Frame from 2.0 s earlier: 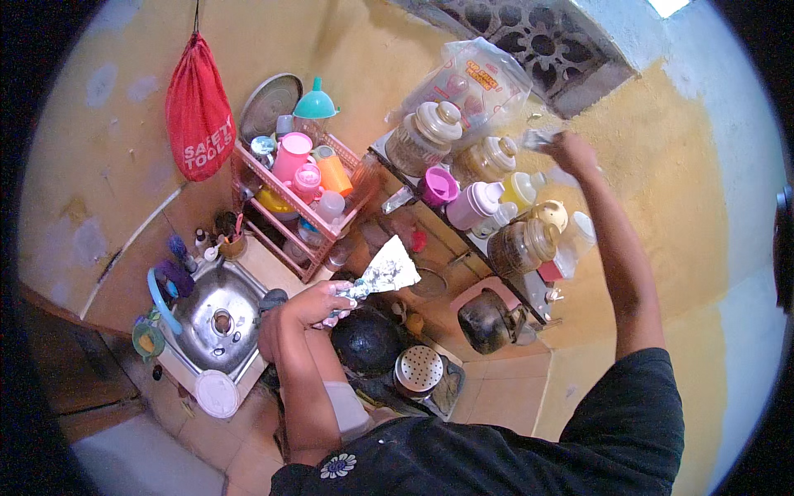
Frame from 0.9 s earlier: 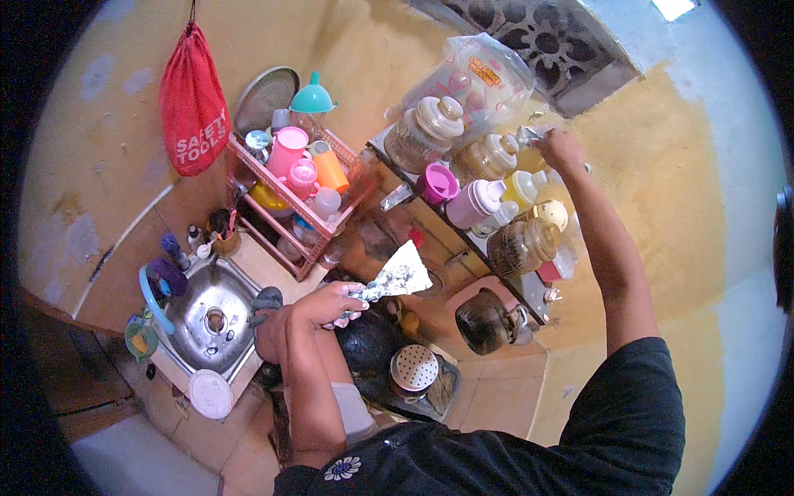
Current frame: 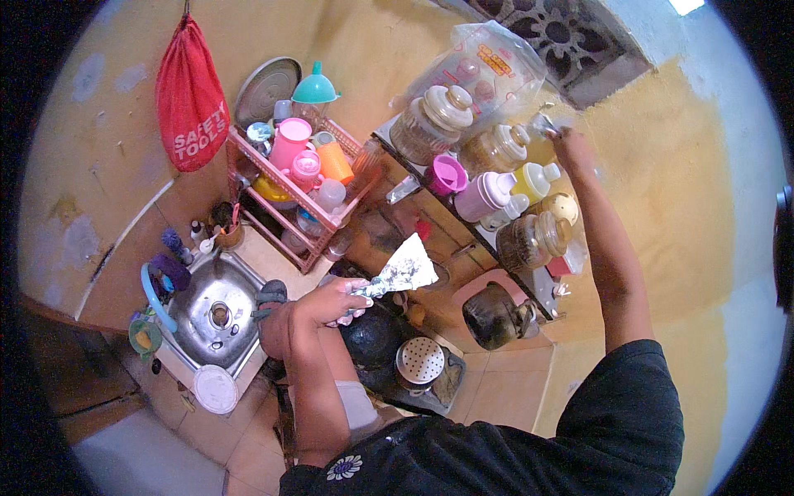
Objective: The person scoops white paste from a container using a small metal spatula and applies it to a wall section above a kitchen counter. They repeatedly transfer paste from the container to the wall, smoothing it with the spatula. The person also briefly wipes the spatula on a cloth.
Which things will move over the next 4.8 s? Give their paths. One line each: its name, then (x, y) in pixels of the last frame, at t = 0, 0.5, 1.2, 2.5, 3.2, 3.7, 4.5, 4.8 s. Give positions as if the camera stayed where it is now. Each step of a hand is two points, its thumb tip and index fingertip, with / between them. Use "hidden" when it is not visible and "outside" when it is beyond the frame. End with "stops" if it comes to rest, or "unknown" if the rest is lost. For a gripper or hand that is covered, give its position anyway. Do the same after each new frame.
wide metal putty knife: (398, 274) (376, 262) (402, 268) (414, 279) (409, 284) (404, 277) (372, 205) outside
narrow metal spatula: (547, 126) (558, 141) (572, 133) (555, 114) (537, 120) (607, 82) (450, 361) (439, 376)
left hand: (371, 304)/(373, 297) (349, 297)/(357, 286) (372, 296)/(378, 290) (385, 309)/(391, 302) (382, 314)/(387, 308) (375, 306)/(379, 301) (338, 275)/(339, 260) (512, 33)/(499, 33)
right hand: (549, 133)/(560, 140) (560, 148)/(575, 156) (580, 139)/(599, 140) (558, 117)/(573, 102) (540, 134)/(558, 125) (600, 85)/(621, 91) (449, 380)/(447, 375) (439, 398)/(435, 391)

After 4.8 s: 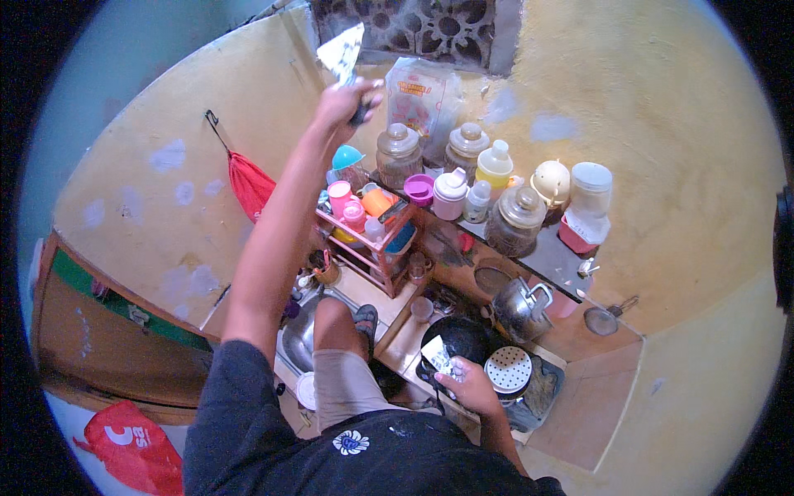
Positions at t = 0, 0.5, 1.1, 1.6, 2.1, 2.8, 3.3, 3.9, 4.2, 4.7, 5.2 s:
wide metal putty knife: (344, 64) (380, 39) (350, 91) (353, 87) (366, 45) (287, 76) (210, 125) (344, 289) (371, 317) (385, 322) (307, 307)
narrow metal spatula: (443, 360) (492, 380) (497, 371) (494, 364) (492, 366) (490, 368) (468, 384) (468, 398) (449, 378) (470, 409) (528, 410)
clear printed plastic bag: (423, 102) (420, 106) (410, 120) (417, 122) (415, 110) (370, 97) (317, 204) (414, 346) (424, 362) (451, 386) (506, 385)
left hand: (375, 82)/(374, 86) (407, 65)/(402, 66) (376, 123)/(369, 123) (388, 118)/(376, 119) (395, 77)/(377, 70) (332, 20)/(314, 14) (259, 150)/(257, 143) (374, 341)/(362, 333) (395, 372)/(383, 358) (405, 381)/(396, 366) (340, 347)/(331, 342)
right hand: (438, 378)/(443, 374) (482, 394)/(488, 393) (488, 385)/(495, 382) (488, 378)/(497, 379) (485, 380)/(492, 380) (484, 381)/(491, 380) (461, 399)/(469, 389) (452, 409)/(468, 388) (428, 396)/(459, 360) (463, 416)/(468, 403) (516, 407)/(523, 401)

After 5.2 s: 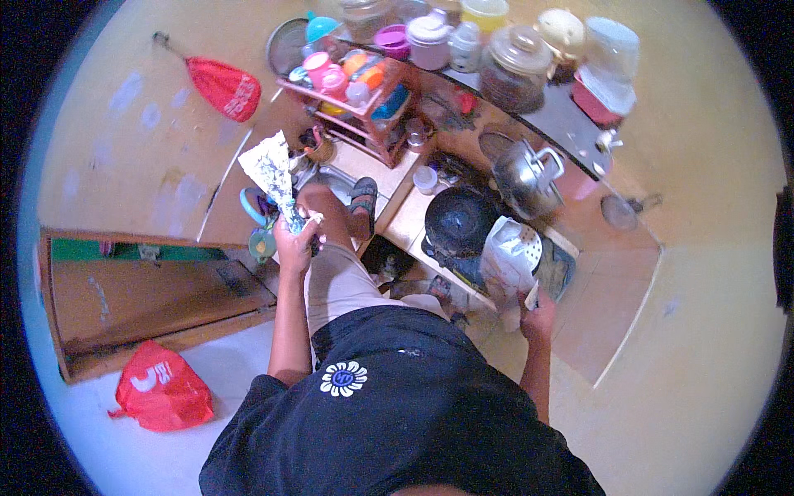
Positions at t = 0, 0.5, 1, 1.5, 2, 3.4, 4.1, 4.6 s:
wide metal putty knife: (277, 179) (294, 210) (282, 214) (280, 223) (254, 131) (319, 165) (302, 317) (314, 301)
narrow metal spatula: (532, 298) (470, 220) (425, 188) (386, 216) (359, 107) (438, 174) (339, 198) (334, 258)
clear printed plastic bag: (509, 264) (420, 210) (362, 178) (343, 199) (321, 113) (344, 68) stops
left hand: (315, 218)/(306, 214) (328, 226)/(324, 225) (313, 213)/(312, 212) (311, 217)/(309, 214) (293, 125)/(287, 130) (331, 189)/(339, 190) (321, 311)/(325, 321) (330, 291)/(328, 302)
right hand: (520, 292)/(528, 286) (444, 227)/(447, 222) (394, 192)/(399, 181) (370, 214)/(376, 196) (347, 116)/(356, 101) (430, 184)/(430, 181) (345, 200)/(349, 200) (334, 253)/(336, 246)

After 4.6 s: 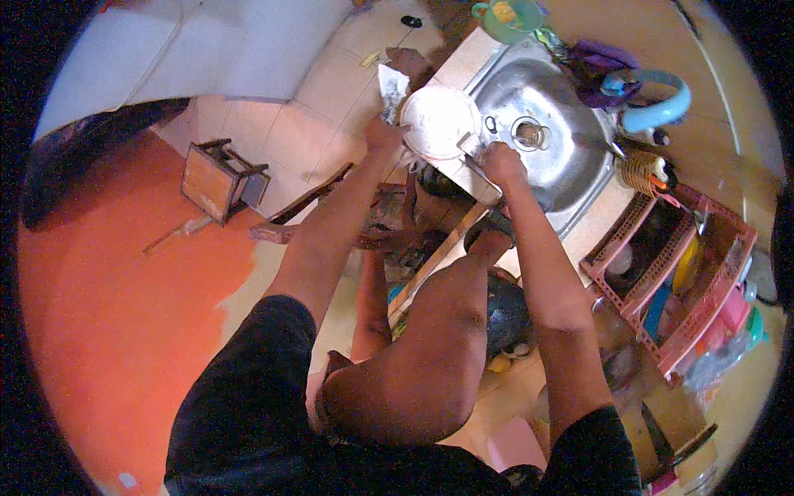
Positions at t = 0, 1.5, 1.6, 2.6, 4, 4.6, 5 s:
wide metal putty knife: (392, 94) (390, 99) (397, 99) (395, 94) (408, 99) (398, 107) (435, 149)
narrow metal spatula: (474, 149) (459, 138) (466, 135) (457, 125) (444, 128) (456, 145) (462, 150)
left hand: (412, 126)/(391, 119) (416, 132)/(390, 115) (417, 133)/(392, 117) (411, 130)/(386, 112) (418, 132)/(399, 113) (408, 141)/(391, 127) (428, 177)/(415, 161)
right hand: (484, 155)/(494, 155) (460, 149)/(466, 146) (463, 147)/(469, 139) (452, 152)/(456, 124) (446, 145)/(451, 134) (454, 164)/(466, 146) (455, 164)/(466, 145)

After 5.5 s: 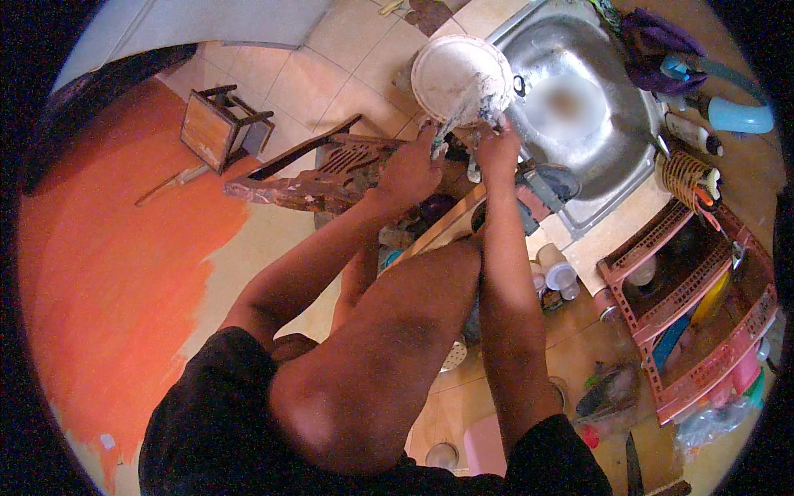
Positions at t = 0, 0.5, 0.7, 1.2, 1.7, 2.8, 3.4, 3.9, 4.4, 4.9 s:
wide metal putty knife: (460, 109) (426, 100) (440, 84) hidden hidden hidden hidden hidden hidden hidden
narrow metal spatula: (488, 108) (539, 149) (603, 255) outside hidden hidden hidden hidden hidden hidden
left hand: (441, 154)/(431, 130) (408, 152)/(408, 131) (400, 145)/(408, 120) (694, 481)/(711, 459) (733, 424)/(742, 405) (734, 402)/(744, 379) unknown
right hand: (479, 124)/(486, 114) (535, 172)/(529, 165) (586, 281)/(592, 256) outside unknown

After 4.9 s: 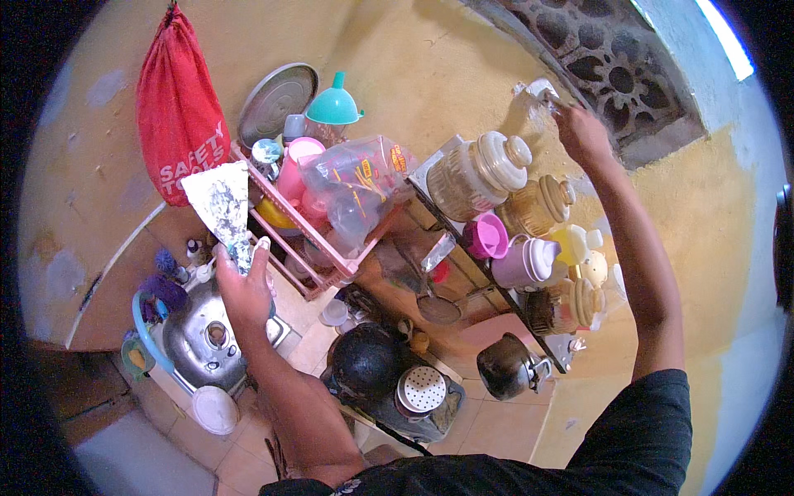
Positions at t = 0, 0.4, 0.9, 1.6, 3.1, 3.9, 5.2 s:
wide metal putty knife: (226, 213) (237, 216) (239, 220) (231, 218) (209, 247) (215, 236) (256, 214)
narrow metal spatula: (547, 97) (540, 118) (526, 99) (568, 128) (222, 254) (235, 241) (451, 119)
left hand: (262, 241)/(247, 235) (272, 246)/(257, 234) (277, 254)/(260, 240) (268, 250)/(249, 237) (241, 283)/(226, 255) (254, 280)/(237, 258) (278, 257)/(265, 241)
right hand: (558, 118)/(556, 109) (553, 142)/(554, 137) (538, 120)/(534, 112) (578, 149)/(575, 128) (240, 274)/(224, 247) (257, 268)/(248, 248) (452, 163)/(455, 143)

